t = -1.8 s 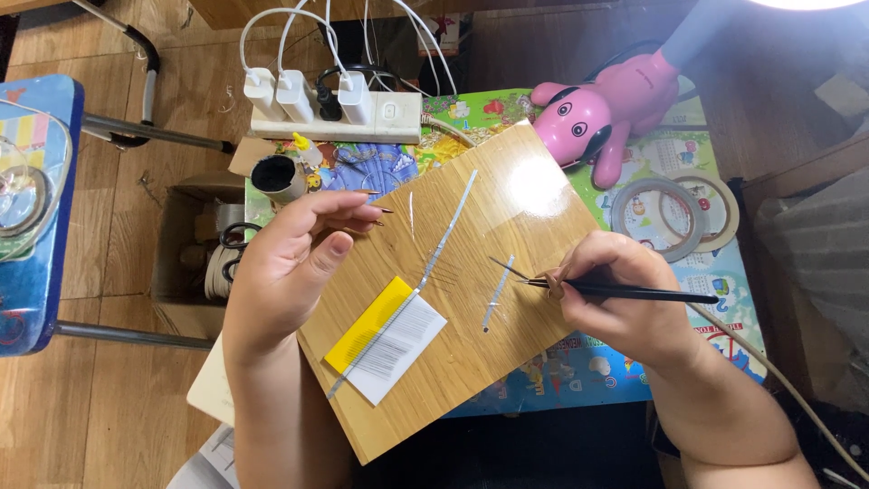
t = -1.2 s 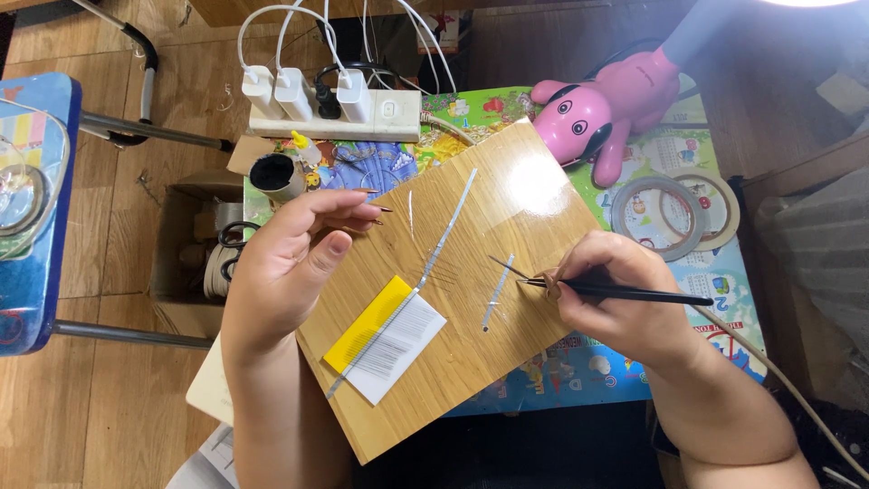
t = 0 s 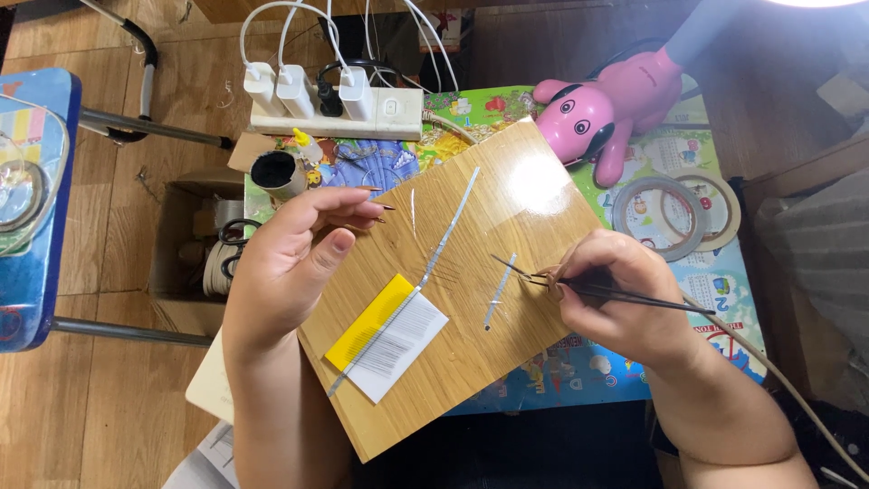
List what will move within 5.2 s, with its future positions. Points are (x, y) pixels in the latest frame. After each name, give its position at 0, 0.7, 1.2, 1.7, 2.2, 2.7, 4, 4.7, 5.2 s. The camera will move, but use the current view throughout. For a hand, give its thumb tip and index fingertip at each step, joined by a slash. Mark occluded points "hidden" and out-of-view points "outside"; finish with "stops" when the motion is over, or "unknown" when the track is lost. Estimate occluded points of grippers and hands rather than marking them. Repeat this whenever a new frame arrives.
black tweezers: (618, 295) (620, 291) (624, 286) (615, 347) (590, 356) (593, 353) (601, 340) (625, 332) (611, 325)
right hand: (555, 284)/(568, 275) (564, 286)/(570, 277) (564, 282)/(578, 274) (549, 346)/(563, 344) (527, 359)/(541, 357) (531, 361)/(547, 356) (549, 355)/(566, 348) (563, 328)/(573, 327) (546, 321)/(556, 313)

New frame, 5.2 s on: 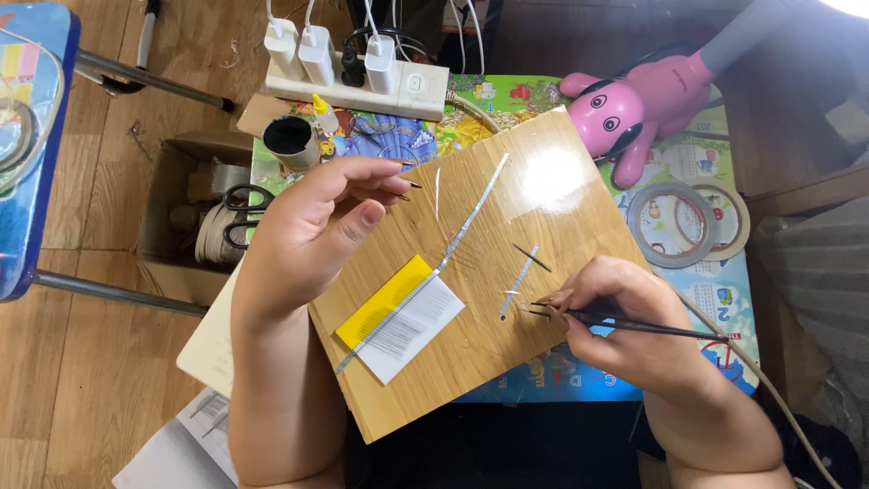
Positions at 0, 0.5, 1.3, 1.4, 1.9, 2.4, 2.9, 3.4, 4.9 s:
black tweezers: (629, 323) (620, 357) (607, 380) (607, 380) (616, 330) (612, 329) (609, 328) (610, 329) (592, 370)
right hand: (560, 314)/(574, 307) (560, 341)/(561, 338) (541, 376)/(537, 368) (541, 378)/(541, 371) (553, 319)/(566, 318) (551, 316)/(563, 315) (547, 317)/(561, 315) (549, 315)/(563, 309) (531, 367)/(537, 363)

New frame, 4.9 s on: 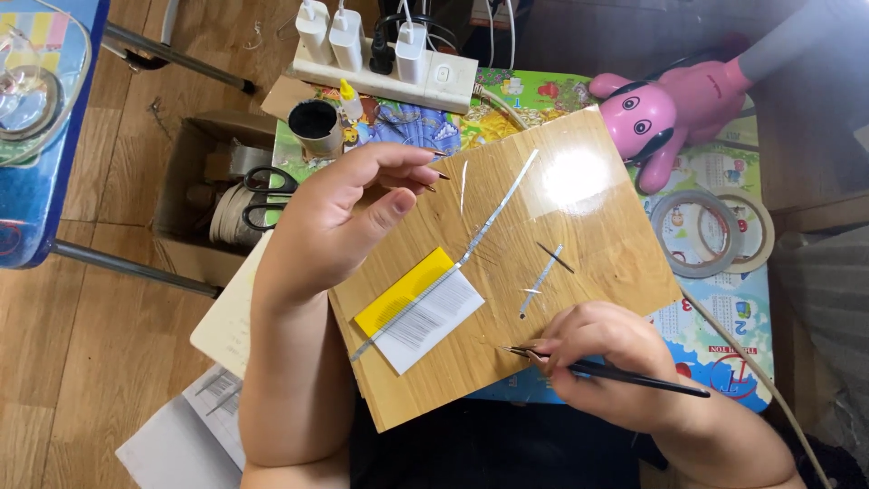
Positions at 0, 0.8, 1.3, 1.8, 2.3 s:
black tweezers: (611, 374) (653, 254) (597, 257) (596, 262) (584, 286)
right hand: (547, 366)/(554, 363) (588, 245)/(617, 233) (546, 246)/(557, 233) (541, 248)/(552, 226) (534, 267)/(535, 246)

